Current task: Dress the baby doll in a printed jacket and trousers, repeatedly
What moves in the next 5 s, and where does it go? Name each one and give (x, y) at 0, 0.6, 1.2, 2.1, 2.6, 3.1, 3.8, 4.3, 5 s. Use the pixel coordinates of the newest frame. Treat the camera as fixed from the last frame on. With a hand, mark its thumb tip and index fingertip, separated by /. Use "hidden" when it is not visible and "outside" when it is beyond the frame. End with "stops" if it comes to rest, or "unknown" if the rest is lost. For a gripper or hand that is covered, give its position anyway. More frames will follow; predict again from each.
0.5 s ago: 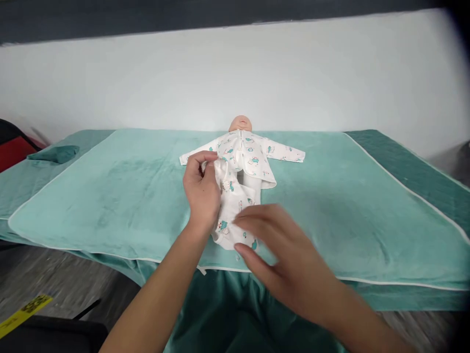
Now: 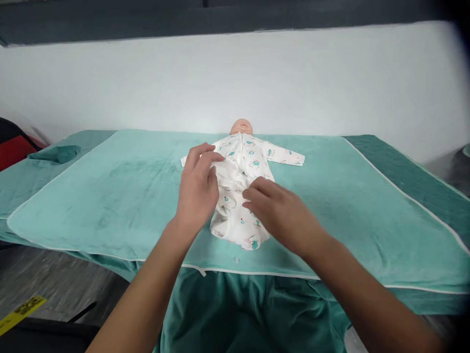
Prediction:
white printed baby trousers: (235, 204) (241, 188) (236, 223) (247, 252) (249, 247) (239, 205) (232, 201) (232, 204) (234, 205)
left hand: (218, 171)/(227, 164) (247, 165)/(243, 170) (254, 194)/(258, 181) (241, 224)/(245, 223) (257, 224)/(254, 222) (246, 175)/(248, 171) (238, 159)/(231, 165) (234, 156)/(232, 161) (234, 166)/(234, 166)
right hand: (249, 203)/(248, 209) (255, 147)/(254, 165) (254, 143)/(235, 156) (263, 229)/(264, 231) (268, 217)/(264, 216) (268, 185)/(266, 184) (231, 171)/(234, 171) (237, 181)/(241, 182) (231, 188)/(237, 191)

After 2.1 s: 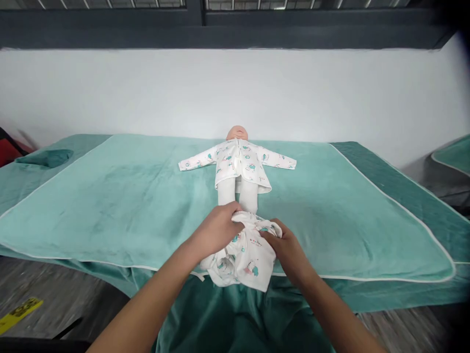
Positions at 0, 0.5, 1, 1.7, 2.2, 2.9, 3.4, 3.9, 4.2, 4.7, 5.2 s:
white printed baby trousers: (245, 252) (247, 247) (236, 207) (230, 203) (230, 206) (232, 207) (239, 202) (247, 227) (241, 241) (226, 224) (228, 202)
left hand: (240, 224)/(243, 223) (254, 223)/(251, 221) (243, 178)/(245, 174) (235, 163)/(229, 169) (232, 160)/(230, 165) (232, 170)/(232, 170) (234, 178)/(235, 176) (232, 209)/(233, 204) (222, 240)/(217, 231) (213, 206)/(212, 204) (212, 181)/(215, 176)
right hand: (260, 229)/(261, 231) (264, 218)/(260, 217) (264, 187)/(262, 186) (229, 175)/(231, 174) (235, 184)/(238, 185) (230, 190)/(235, 193) (237, 188)/(231, 185) (234, 207)/(234, 206) (236, 212)/(236, 216) (232, 206)/(230, 207) (234, 187)/(232, 187)

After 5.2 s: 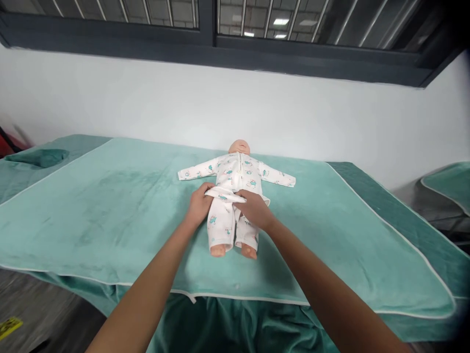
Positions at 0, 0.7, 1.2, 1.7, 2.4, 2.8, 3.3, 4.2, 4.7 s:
white printed baby trousers: (229, 218) (234, 222) (234, 222) (235, 226) (236, 216) (234, 201) (235, 207) stops
left hand: (214, 194)/(217, 190) (231, 196)/(231, 187) (191, 185)/(190, 186) (220, 210)/(219, 210) (220, 197)/(215, 201) (221, 166)/(217, 170) (218, 178)/(217, 181) (224, 187)/(226, 178) (226, 183)/(227, 173)
right hand: (236, 202)/(234, 202) (242, 191)/(245, 188) (297, 189)/(299, 193) (259, 217)/(257, 216) (265, 193)/(268, 197) (260, 169)/(263, 174) (256, 180)/(255, 178) (257, 187)/(256, 181) (257, 184)/(254, 175)

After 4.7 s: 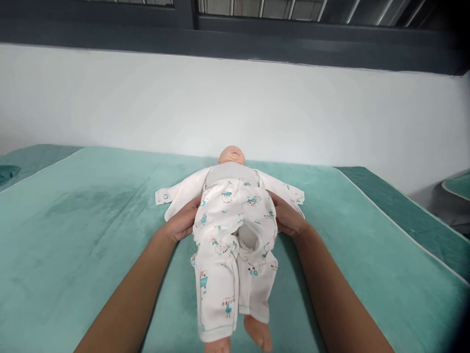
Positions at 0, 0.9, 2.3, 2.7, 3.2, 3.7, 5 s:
white printed baby trousers: (234, 243) (235, 239) (235, 244) (235, 244) (235, 240) (237, 240) (236, 230)
left hand: (215, 211)/(218, 194) (217, 204)/(218, 191) (211, 193)/(212, 189) (212, 192)/(210, 192) (213, 179)/(209, 183) (219, 174)/(217, 177) (212, 192)/(216, 177)
right hand: (258, 212)/(254, 196) (249, 206)/(247, 195) (257, 199)/(258, 193) (260, 190)/(258, 187) (252, 181)/(257, 183) (248, 174)/(248, 179) (258, 184)/(252, 179)

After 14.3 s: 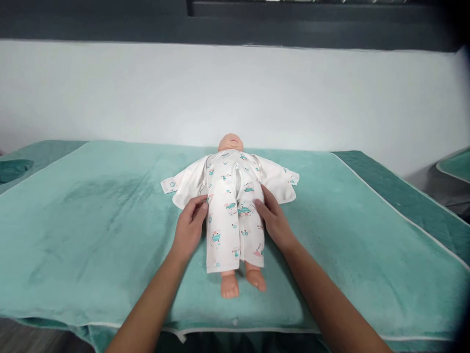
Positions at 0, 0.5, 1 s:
left hand: (209, 204)/(211, 196) (216, 274)/(221, 263) (207, 283)/(206, 285)
right hand: (258, 200)/(258, 184) (259, 267)/(255, 255) (279, 279)/(273, 279)

